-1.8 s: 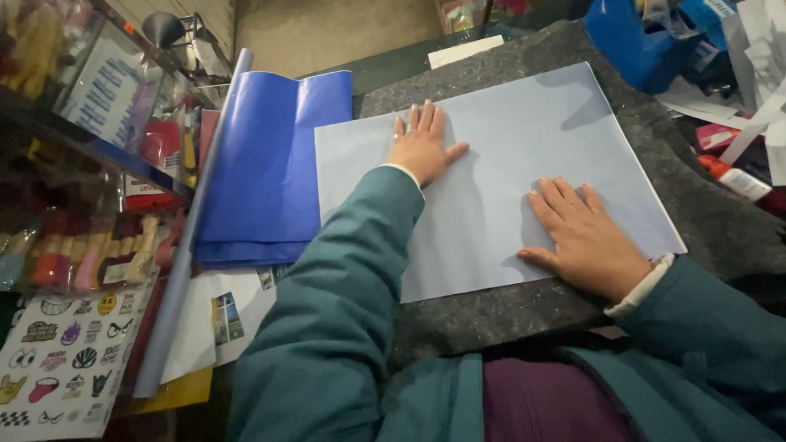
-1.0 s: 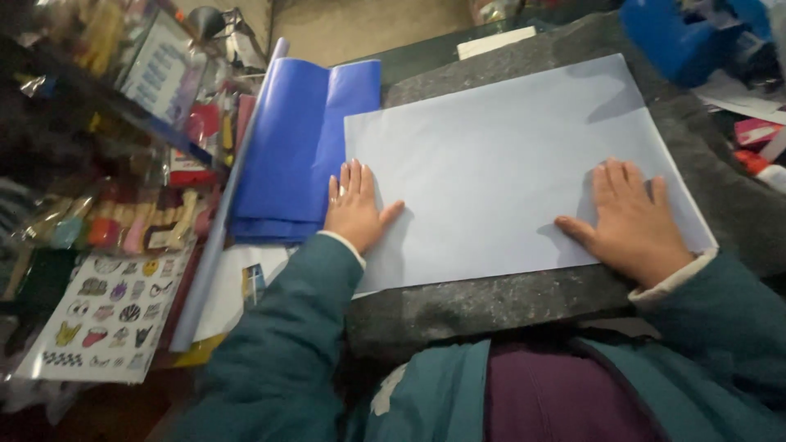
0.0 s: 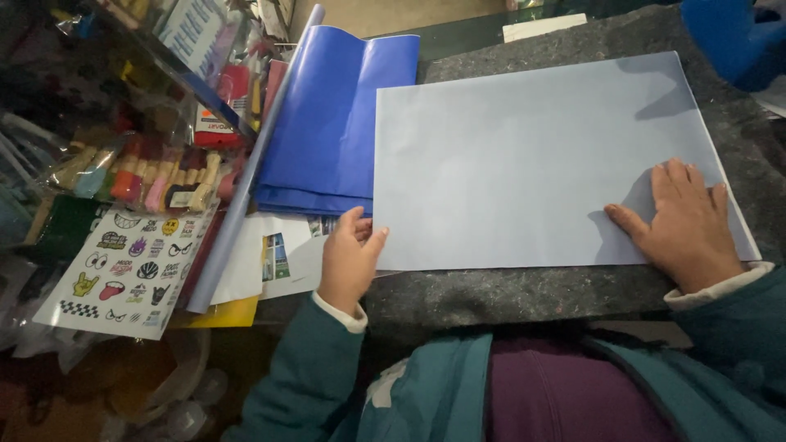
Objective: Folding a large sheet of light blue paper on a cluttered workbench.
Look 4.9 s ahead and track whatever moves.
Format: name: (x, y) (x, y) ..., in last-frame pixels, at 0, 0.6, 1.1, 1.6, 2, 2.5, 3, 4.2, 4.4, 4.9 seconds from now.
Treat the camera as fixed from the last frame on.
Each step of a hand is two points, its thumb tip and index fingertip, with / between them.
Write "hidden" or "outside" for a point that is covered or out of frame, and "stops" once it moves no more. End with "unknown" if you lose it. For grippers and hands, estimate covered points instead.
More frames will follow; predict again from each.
light blue paper sheet: (540, 169) (555, 171) (605, 150) (503, 198) (556, 235) (569, 250) (556, 170) (553, 177) stops
left hand: (384, 228)/(360, 206) (392, 209)/(399, 202) (532, 173)/(528, 158) (400, 153)/(402, 116) (429, 251)/(443, 240) (454, 277)/(476, 274) (444, 195)/(451, 209) (444, 219)/(421, 185) (438, 169)/(424, 151) (440, 139)/(429, 142)
right hand: (611, 211)/(665, 172) (613, 216)/(662, 179) (525, 274)/(545, 195) (583, 289)/(561, 252) (693, 319)/(661, 301) (743, 328)/(702, 298) (696, 173)/(685, 178) (676, 206)/(698, 184) stops

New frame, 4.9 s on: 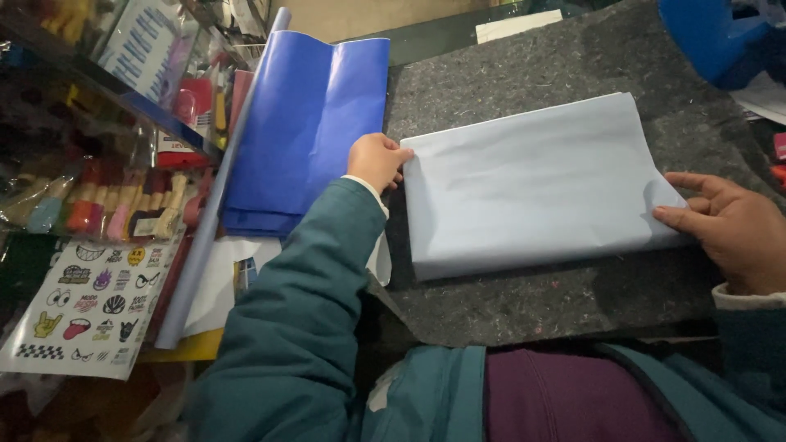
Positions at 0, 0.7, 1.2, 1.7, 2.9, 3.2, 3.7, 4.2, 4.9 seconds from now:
left hand: (411, 150)/(400, 154) (404, 149)/(396, 162) (401, 149)/(393, 158) (418, 155)/(421, 151) (462, 186)/(416, 136) (414, 211)/(399, 178) (410, 269)/(393, 236) (387, 249)/(388, 233) (470, 189)/(430, 140)
right hand: (660, 213)/(678, 183) (658, 210)/(682, 186) (651, 209)/(676, 185) (658, 200)/(677, 185) (482, 187)/(471, 137) (481, 194)/(469, 137) (480, 191)/(470, 135) (478, 192)/(466, 134) (478, 191)/(477, 128)

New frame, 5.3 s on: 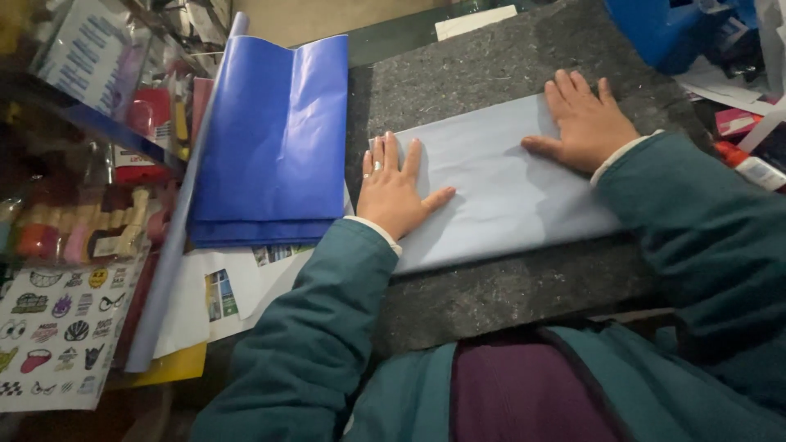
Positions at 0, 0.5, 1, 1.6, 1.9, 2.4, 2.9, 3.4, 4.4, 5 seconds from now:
light blue paper sheet: (497, 178) (508, 179) (515, 179) (518, 174) (511, 173) (500, 177) (501, 185) (497, 184) (497, 181) (494, 188)
left hand: (452, 191)/(409, 140) (441, 182)/(410, 139) (444, 182)/(414, 138) (447, 180)/(417, 134) (449, 180)/(419, 134) (447, 180)/(416, 135) (447, 186)/(415, 138) (542, 292)/(516, 225) (394, 318)/(377, 290) (404, 286)/(388, 254)
right hand: (526, 142)/(552, 83) (449, 301)/(407, 257) (436, 316)/(394, 270) (442, 330)/(425, 250) (528, 301)/(554, 219) (534, 195)/(574, 137) (522, 137)/(568, 82) stops

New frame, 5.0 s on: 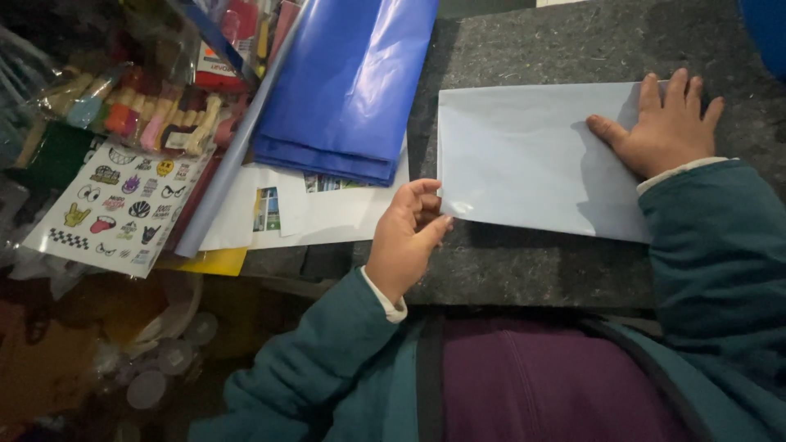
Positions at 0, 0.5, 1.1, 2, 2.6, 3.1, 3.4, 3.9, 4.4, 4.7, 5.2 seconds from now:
light blue paper sheet: (555, 160) (551, 165) (557, 164) (589, 166) (577, 167) (582, 164) (584, 162) (584, 161) (576, 173) (579, 166) (616, 144)
left hand: (449, 220)/(441, 188) (438, 225)/(431, 206) (527, 135)/(503, 94) (518, 139)/(504, 99) (519, 138)/(501, 97) (520, 145)/(470, 98) (497, 205)/(457, 153) (473, 224)/(451, 177) (458, 191)/(460, 177) (454, 185)/(458, 171) (477, 181)/(487, 150)
right hand: (596, 124)/(658, 78) (596, 124)/(656, 78) (595, 126)/(656, 79) (487, 258)/(532, 181) (624, 251)/(703, 205) (627, 250)/(713, 205) (629, 247)/(715, 201) (657, 243)/(737, 193) (672, 229)/(727, 193) (677, 230)/(730, 189) (654, 189)/(637, 177)

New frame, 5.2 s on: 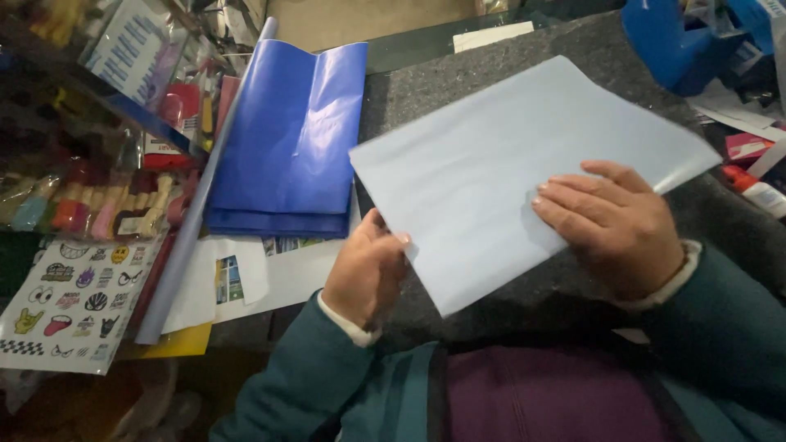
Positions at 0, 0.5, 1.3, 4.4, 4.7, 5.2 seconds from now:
light blue paper sheet: (516, 178) (498, 240) (482, 181) (483, 172) (479, 174) (472, 178)
left hand: (403, 232)/(412, 197) (335, 173)/(412, 186) (418, 202)/(420, 173) (403, 194)/(398, 184) (412, 204)/(397, 186) (404, 198)/(391, 185)
right hand: (557, 214)/(540, 206) (592, 210)/(575, 213) (560, 167)/(558, 147) (566, 185)/(574, 147) (556, 194)/(550, 174) (549, 195)/(546, 179)

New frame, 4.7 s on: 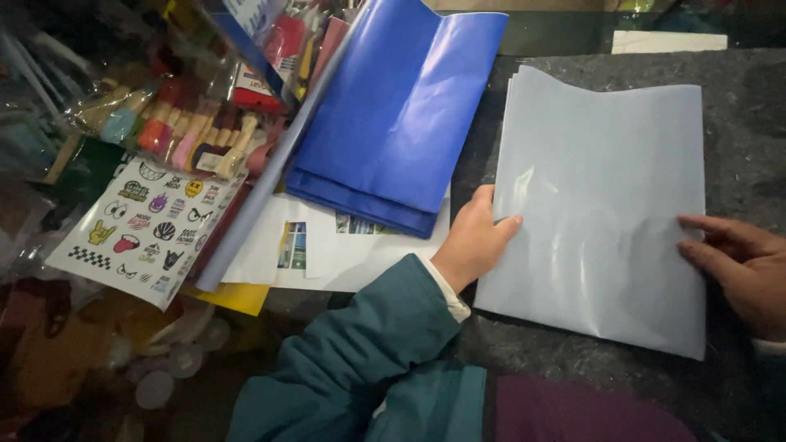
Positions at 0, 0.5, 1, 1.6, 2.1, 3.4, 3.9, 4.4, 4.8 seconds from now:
left hand: (518, 218)/(502, 193) (512, 210)/(495, 189) (513, 215)/(498, 186) (505, 209)/(495, 186) (502, 207)/(493, 185) (508, 210)/(494, 168) stops
right hand: (687, 248)/(684, 223) (680, 248)/(678, 227) (702, 237)/(716, 234) (692, 236)/(714, 206) (689, 235)/(712, 207) (681, 244)/(693, 204) (677, 249)/(688, 215) (635, 266)/(665, 201) (619, 275)/(661, 200)

